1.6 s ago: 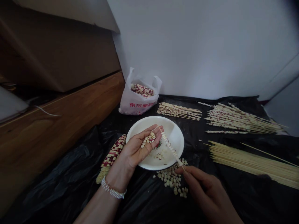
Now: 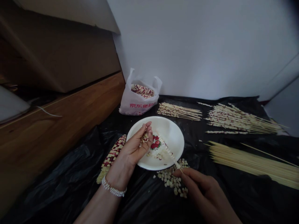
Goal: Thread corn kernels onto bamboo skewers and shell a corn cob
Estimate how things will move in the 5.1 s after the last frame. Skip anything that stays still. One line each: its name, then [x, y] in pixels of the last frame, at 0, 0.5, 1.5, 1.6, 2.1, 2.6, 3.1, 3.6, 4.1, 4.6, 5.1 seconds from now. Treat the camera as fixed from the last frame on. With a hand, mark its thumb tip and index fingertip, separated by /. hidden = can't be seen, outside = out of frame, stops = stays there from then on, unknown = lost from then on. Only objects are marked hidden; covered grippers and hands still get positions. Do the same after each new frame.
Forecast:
handful of corn kernels: [145, 138] [144, 139] [144, 139] [144, 139] [144, 139] [144, 140] [152, 144] [148, 138] [146, 138] stops
left hand: [145, 126]/[149, 123] [147, 128]/[148, 121] [147, 128]/[149, 122] [147, 128]/[149, 122] [148, 127]/[150, 123] [150, 128]/[150, 124] [159, 132]/[160, 131] [154, 136]/[156, 124] [148, 130]/[152, 124] [147, 128]/[148, 123] [147, 128]/[148, 124]
right hand: [182, 177]/[172, 174] [180, 179]/[169, 177] [180, 178]/[172, 185] [180, 178]/[172, 185] [180, 177]/[172, 184] [182, 178]/[173, 184] [183, 176]/[171, 173] [182, 175]/[171, 173] [183, 176]/[172, 175] [180, 179]/[172, 186] [179, 177]/[171, 183]

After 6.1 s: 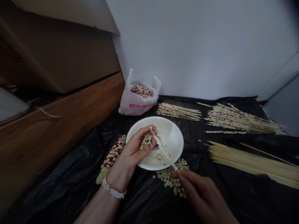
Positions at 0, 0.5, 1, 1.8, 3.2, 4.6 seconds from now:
handful of corn kernels: [146, 141] [151, 141] [146, 139] [146, 134] [142, 138] [142, 139]
left hand: [151, 129]/[152, 126] [154, 132]/[159, 127] [150, 131]/[152, 124] [150, 137]/[149, 122] [148, 130]/[147, 123] [147, 129]/[148, 124]
right hand: [179, 179]/[169, 178] [181, 177]/[170, 174] [181, 177]/[170, 174] [181, 177]/[171, 175] [180, 179]/[170, 179] [178, 178]/[170, 185]

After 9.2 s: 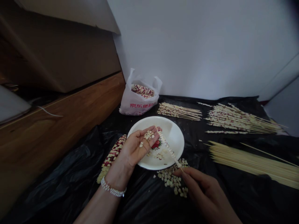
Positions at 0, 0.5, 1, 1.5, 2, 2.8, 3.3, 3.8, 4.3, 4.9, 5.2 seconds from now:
bamboo skewer with corn kernels: [170, 149] [169, 149] [168, 148] [165, 151] stops
handful of corn kernels: [148, 136] [146, 137] [146, 132] [143, 133] [143, 136] stops
left hand: [148, 132]/[154, 124] [148, 129]/[151, 123] [151, 134]/[150, 121] [149, 131]/[149, 124] [148, 129]/[150, 123] [147, 128]/[147, 121] [146, 127]/[146, 122] [148, 128]/[148, 123] stops
right hand: [182, 175]/[171, 174] [181, 176]/[172, 177] [182, 175]/[172, 176] [180, 178]/[172, 183] [178, 177]/[172, 184] [179, 177]/[172, 183] [179, 177]/[172, 185] [180, 178]/[171, 187] [179, 178]/[172, 185] [179, 178]/[172, 186] [180, 179]/[170, 183]

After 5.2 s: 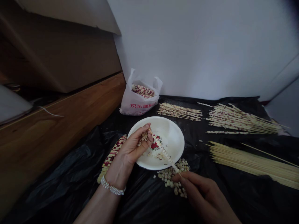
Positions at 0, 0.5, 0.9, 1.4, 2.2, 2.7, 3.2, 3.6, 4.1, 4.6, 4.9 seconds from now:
bamboo skewer with corn kernels: [165, 153] [166, 153] [168, 153] [170, 149] [169, 149] [165, 153] stops
left hand: [149, 128]/[149, 123] [151, 128]/[151, 124] [155, 131]/[155, 127] [154, 139]/[156, 124] [147, 129]/[153, 125] [147, 128]/[149, 122] [148, 127]/[150, 123] [148, 128]/[149, 123] [148, 129]/[148, 122] [146, 129]/[145, 123] [142, 127]/[144, 121]
right hand: [181, 179]/[170, 184] [181, 180]/[169, 178] [181, 179]/[170, 176] [183, 176]/[171, 173] [183, 177]/[172, 175] [179, 179]/[171, 185] [179, 178]/[170, 182] [179, 178]/[171, 184] [177, 177]/[170, 184] [178, 179]/[171, 188] [179, 178]/[171, 185]

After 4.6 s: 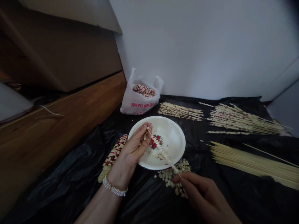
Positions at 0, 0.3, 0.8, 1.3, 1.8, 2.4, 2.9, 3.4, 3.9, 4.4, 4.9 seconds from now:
left hand: [147, 128]/[146, 122] [143, 126]/[145, 121] [151, 132]/[151, 122] [148, 127]/[149, 122] [144, 126]/[147, 123] [148, 128]/[149, 123] [151, 128]/[152, 123] [149, 128]/[149, 122] [150, 128]/[150, 124] [151, 129]/[151, 123] [153, 128]/[154, 125]
right hand: [180, 179]/[172, 188] [180, 178]/[172, 185] [180, 178]/[172, 185] [180, 178]/[173, 185] [181, 178]/[173, 186] [181, 179]/[173, 185] [181, 178]/[173, 183] [180, 178]/[173, 185] [181, 179]/[173, 185] [181, 178]/[172, 183] [182, 179]/[172, 182]

